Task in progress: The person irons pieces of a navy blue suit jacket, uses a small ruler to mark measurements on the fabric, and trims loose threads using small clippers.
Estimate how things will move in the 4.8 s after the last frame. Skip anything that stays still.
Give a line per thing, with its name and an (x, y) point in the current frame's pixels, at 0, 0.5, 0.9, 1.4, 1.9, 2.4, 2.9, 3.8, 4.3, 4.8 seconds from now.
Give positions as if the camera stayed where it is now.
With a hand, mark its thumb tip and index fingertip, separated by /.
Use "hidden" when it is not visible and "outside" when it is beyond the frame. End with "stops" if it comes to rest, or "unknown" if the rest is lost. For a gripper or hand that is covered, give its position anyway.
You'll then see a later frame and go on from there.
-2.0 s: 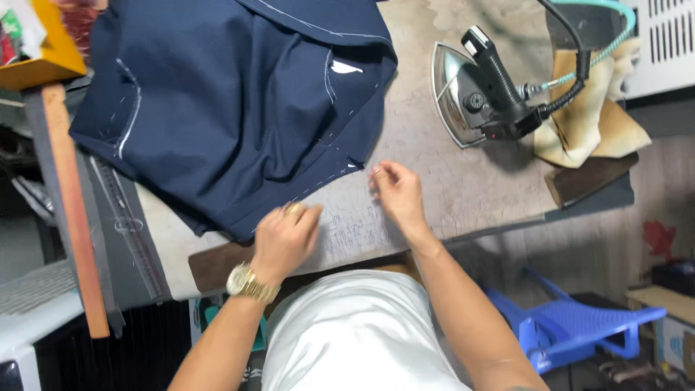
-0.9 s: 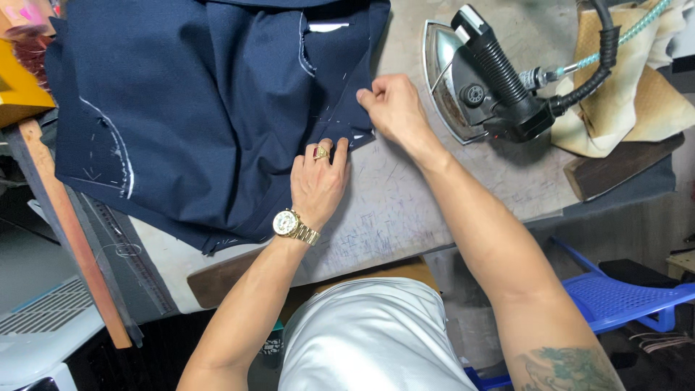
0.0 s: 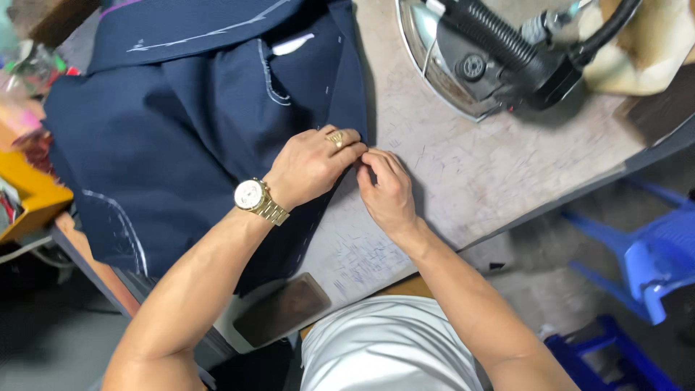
navy blue suit jacket: (206, 136) (230, 112) (233, 114) (240, 117) (244, 119) (241, 120) (239, 121) (228, 133) (226, 133) (208, 147)
steam iron: (483, 54) (483, 54) (483, 54) (483, 54) (483, 54) (483, 54) (483, 54) (483, 54) (483, 54) (463, 63)
left hand: (353, 150)/(361, 150) (354, 161)/(355, 161) (354, 163)/(363, 159) (357, 166)/(364, 163) (356, 167)/(359, 162) (350, 167)/(359, 161) (347, 171)/(356, 163) (336, 165)/(345, 162) (333, 167)/(343, 163) (328, 170)/(344, 162)
right hand: (362, 161)/(360, 160) (372, 168)/(362, 159) (350, 192)/(346, 192) (346, 194)/(346, 191) (342, 196)/(343, 189) (340, 197)/(341, 189) (340, 198)/(342, 193) (359, 166)/(358, 167) (352, 149)/(353, 157) (440, 16)/outside

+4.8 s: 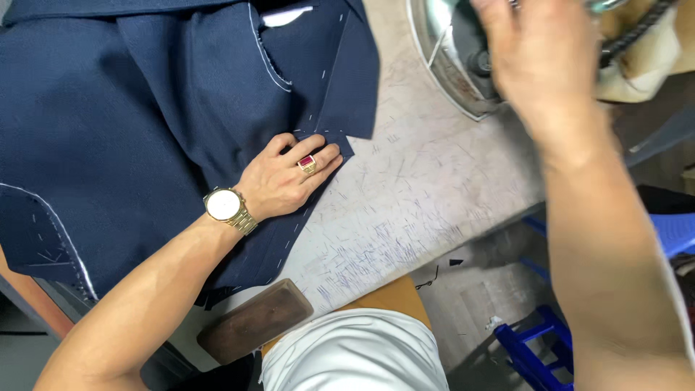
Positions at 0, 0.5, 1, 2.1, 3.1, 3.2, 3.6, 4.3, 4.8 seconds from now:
navy blue suit jacket: (174, 130) (148, 145) (147, 141) (131, 194) (224, 82) (220, 89) (228, 103) stops
steam iron: (478, 54) (417, 171) (385, 182) (374, 187) (360, 197) (359, 200) (369, 179) (368, 183) (358, 182)
thin metal rod: hidden hidden hidden (119, 313) (119, 313) (119, 313) (135, 295) (167, 261) (263, 181)
left hand: (322, 165)/(340, 157) (322, 173)/(333, 165) (321, 172)/(330, 165) (189, 347)/(191, 342) (205, 253)/(186, 238) (165, 287)/(169, 274) (161, 272)/(156, 272) (183, 308)/(191, 292) (264, 224)/(266, 218)
right hand: outside (415, 151)/(434, 149) (365, 170)/(400, 178) (350, 153)/(374, 182) (335, 166)/(364, 200) (333, 168)/(358, 201) (350, 156)/(376, 173) (349, 161)/(379, 179) (339, 162)/(373, 174)

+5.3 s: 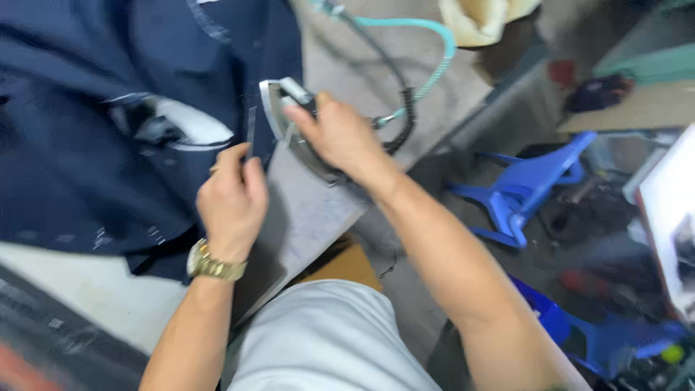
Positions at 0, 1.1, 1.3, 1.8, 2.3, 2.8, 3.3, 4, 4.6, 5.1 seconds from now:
steam iron: (302, 128) (325, 126) (326, 126) (326, 126) (299, 131) (313, 134) (321, 123) (320, 123) (385, 100) (428, 76)
dark wooden clapper block: (258, 285) (258, 285) (258, 285) (258, 285) (258, 285) (258, 285) (258, 285) (258, 285) (258, 285) (257, 267)
thin metal rod: (251, 133) (249, 159) (251, 160) (255, 163) (253, 161) (256, 138) (262, 133) (270, 129) stops
left hand: (250, 161)/(246, 149) (253, 184)/(253, 175) (255, 185)/(255, 176) (260, 188)/(260, 180) (251, 188)/(249, 171) (251, 172)/(248, 147) (254, 169)/(252, 143) (260, 167)/(258, 139) (255, 166)/(254, 138) (260, 162)/(257, 136)
right hand: (289, 108)/(318, 119) (305, 113)/(314, 109) (305, 112)/(315, 112) (306, 111)/(312, 113) (284, 110)/(311, 118) (287, 110)/(319, 121) (295, 104)/(327, 111) (297, 109)/(330, 110) (365, 88)/(384, 69) (221, 319)/(242, 311)

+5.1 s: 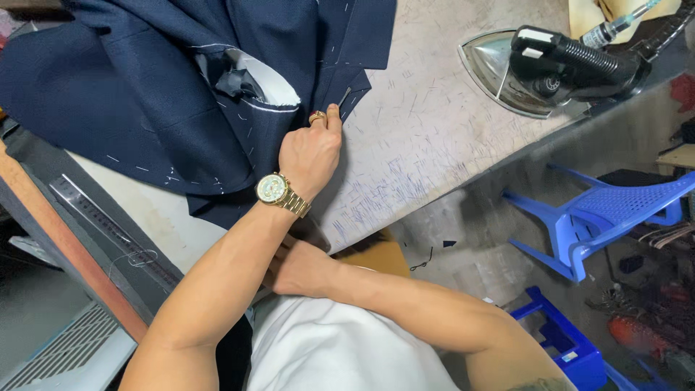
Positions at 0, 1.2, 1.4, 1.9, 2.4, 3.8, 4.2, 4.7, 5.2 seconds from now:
steam iron: (538, 71) (538, 71) (538, 71) (539, 40) outside outside outside outside outside
dark wooden clapper block: (304, 237) (381, 98) (386, 113) stops
thin metal rod: (343, 99) (353, 181) (300, 209) (203, 246) (203, 245) (208, 251) (203, 247) (206, 241) (211, 236)
left hand: (329, 135)/(332, 108) (338, 206)/(343, 188) (294, 233)/(295, 223) (222, 260)/(214, 255) (220, 256)/(215, 252) (221, 253)/(227, 259) (221, 253)/(225, 258) (223, 253)/(228, 255) (224, 253)/(219, 247)
right hand: (263, 279)/(283, 276) (356, 124)/(368, 92) (415, 111)/(423, 87) (536, 28)/outside (507, 12)/outside outside outside outside outside

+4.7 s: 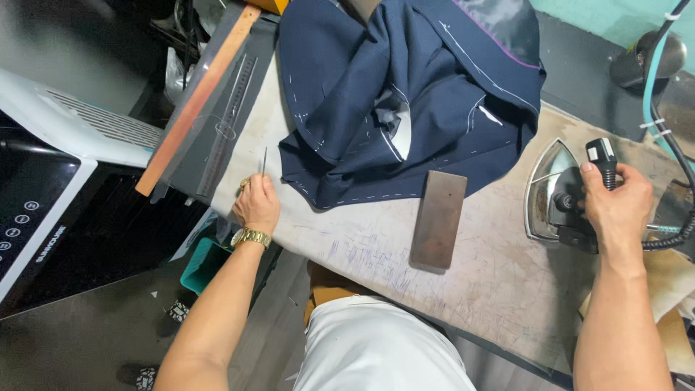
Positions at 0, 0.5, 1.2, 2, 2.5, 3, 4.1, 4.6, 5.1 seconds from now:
navy blue suit jacket: (407, 98) (407, 98) (407, 98) (407, 98) (407, 98) (407, 98) (407, 98) (398, 110) (393, 113)
dark wooden clapper block: (439, 220) (439, 220) (438, 211) (460, 222) (460, 222) (442, 210) (570, 355) stops
dark wooden clapper block: (630, 370) (630, 370) (630, 370) (648, 379) (470, 347) (341, 245) (462, 315) (505, 328) (502, 327)
thin metal rod: (264, 164) (273, 165) (271, 135) (262, 161) stops
left hand: (266, 178)/(264, 184) (268, 178)/(269, 173) (264, 144)/(269, 138) (449, 256)/(461, 252) (450, 321)/(493, 309) (341, 265)/(355, 236) (478, 303)/(494, 285) (361, 205)/(380, 186) (336, 200)/(354, 184)
right hand: (586, 165)/(597, 169) (540, 193)/(554, 188) (420, 206)/(435, 199) (603, 362)/(634, 381) (466, 377)/(468, 336) (422, 218)/(444, 205) (492, 300)/(501, 290) (484, 287)/(494, 277) (472, 183)/(495, 188)

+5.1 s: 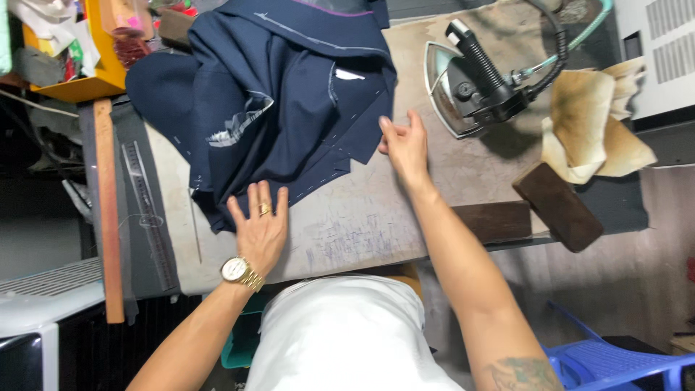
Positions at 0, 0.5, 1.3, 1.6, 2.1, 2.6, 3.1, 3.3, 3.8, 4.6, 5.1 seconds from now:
navy blue suit jacket: (277, 109) (269, 104) (280, 118) (279, 122) (281, 139) (287, 138) (286, 131) (283, 127) (287, 140) (279, 136) (276, 142)
small clear ruler: (148, 215) (148, 215) (148, 215) (148, 215) (148, 215) (148, 215) (144, 196) (137, 186) (150, 197) (252, 173) (259, 173)
left hand: (279, 214)/(285, 189) (291, 195)/(292, 182) (282, 225)/(290, 226) (288, 239)/(290, 246) (289, 247)/(296, 243) (231, 230)/(240, 225) (154, 206)/(157, 201) (160, 178)/(164, 172) (160, 184)/(146, 192) (278, 164)/(285, 145) (282, 162)/(289, 146)
right hand: (380, 123)/(406, 114) (372, 100)/(371, 100) (351, 156)/(346, 176) (330, 172)/(331, 164) (340, 177)/(346, 176) (330, 175)/(338, 170) (334, 171)/(340, 166) (334, 177)/(342, 171) (349, 172)/(351, 175) (353, 181)/(355, 176) (341, 186)/(355, 177)

